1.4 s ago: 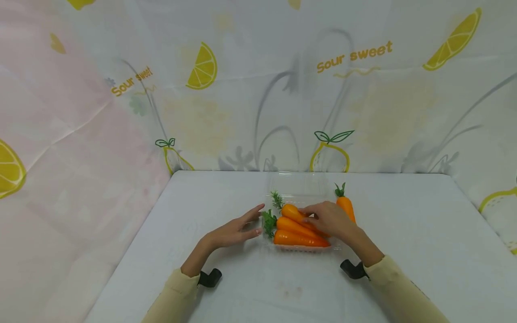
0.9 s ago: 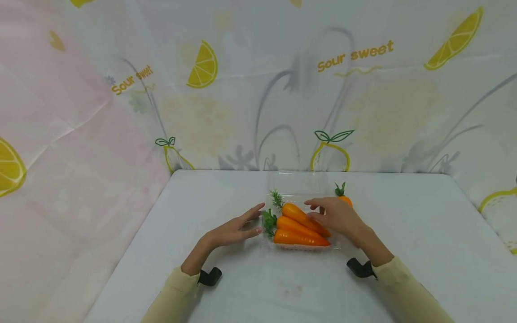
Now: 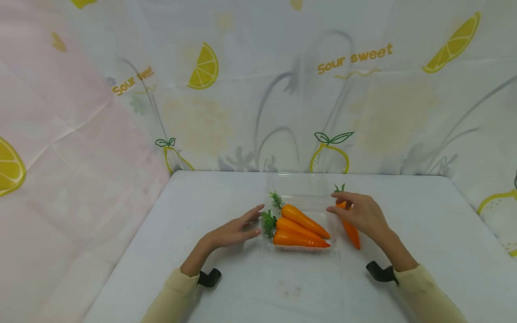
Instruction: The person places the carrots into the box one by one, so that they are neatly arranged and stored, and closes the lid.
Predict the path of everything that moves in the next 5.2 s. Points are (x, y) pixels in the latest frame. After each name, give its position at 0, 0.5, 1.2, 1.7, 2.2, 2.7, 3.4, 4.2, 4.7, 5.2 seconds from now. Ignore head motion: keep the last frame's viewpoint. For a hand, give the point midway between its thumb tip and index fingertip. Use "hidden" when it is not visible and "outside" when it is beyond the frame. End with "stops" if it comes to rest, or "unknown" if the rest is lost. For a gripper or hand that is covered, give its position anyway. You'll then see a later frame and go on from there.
orange carrot with green leaves: (348, 220) (348, 220) (347, 219) (348, 219) (350, 218) (350, 219) (349, 214) (336, 206) (325, 205) (312, 210)
right hand: (327, 206) (334, 207) (341, 209) (341, 211) (344, 212) (346, 212) (344, 205) (331, 197) (318, 197) (306, 205)

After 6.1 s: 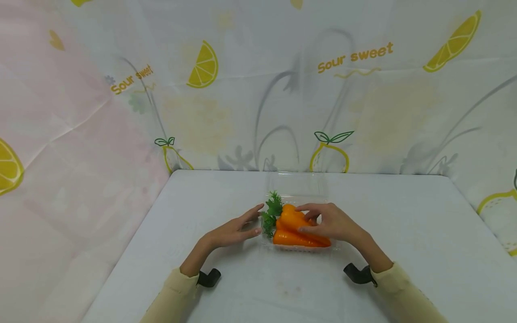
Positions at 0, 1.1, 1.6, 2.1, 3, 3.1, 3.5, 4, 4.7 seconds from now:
clear plastic box's hinged lid: (296, 184) (296, 184) (296, 184) (296, 184) (297, 184) (297, 182) (298, 175) (299, 184) (300, 215)
left hand: (257, 219) (257, 219) (255, 212) (254, 190) (261, 187) (261, 186) (259, 184) (256, 194) (256, 227)
right hand: (293, 223) (295, 226) (306, 209) (319, 190) (325, 189) (326, 189) (329, 187) (333, 198) (336, 230)

